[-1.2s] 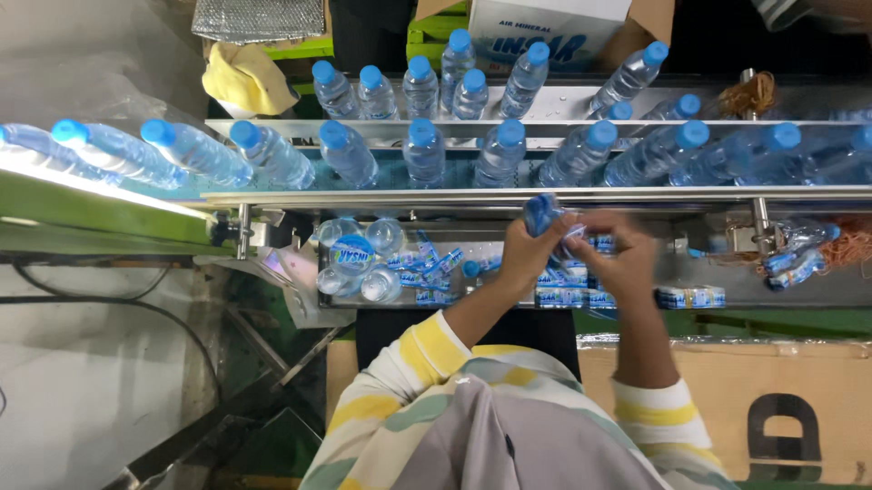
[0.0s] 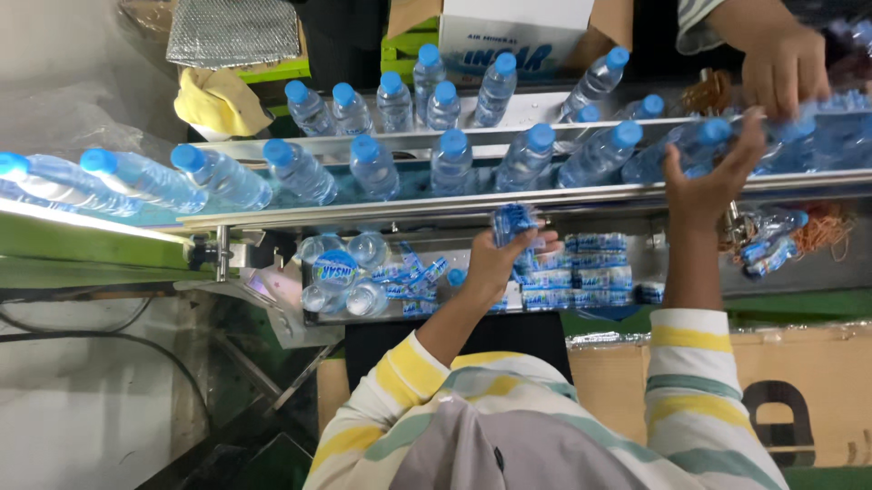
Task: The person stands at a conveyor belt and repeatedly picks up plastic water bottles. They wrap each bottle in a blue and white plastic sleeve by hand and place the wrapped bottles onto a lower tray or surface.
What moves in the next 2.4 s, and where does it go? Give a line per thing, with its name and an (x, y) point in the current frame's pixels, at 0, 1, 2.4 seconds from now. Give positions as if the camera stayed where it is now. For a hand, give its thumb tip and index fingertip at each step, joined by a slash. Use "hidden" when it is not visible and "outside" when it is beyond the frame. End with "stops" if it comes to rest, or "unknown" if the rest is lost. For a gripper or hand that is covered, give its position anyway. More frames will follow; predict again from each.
bunch of blue and white plastic sleeves: (514, 223) (502, 251) (482, 232)
clear water bottle with blue cap: (677, 152) (555, 155) (542, 166)
left hand: (535, 234)/(539, 226) (516, 239)/(534, 234) (503, 234)/(507, 224)
right hand: (675, 143)/(755, 117) (565, 142)/(573, 132) (536, 166)/(572, 119)

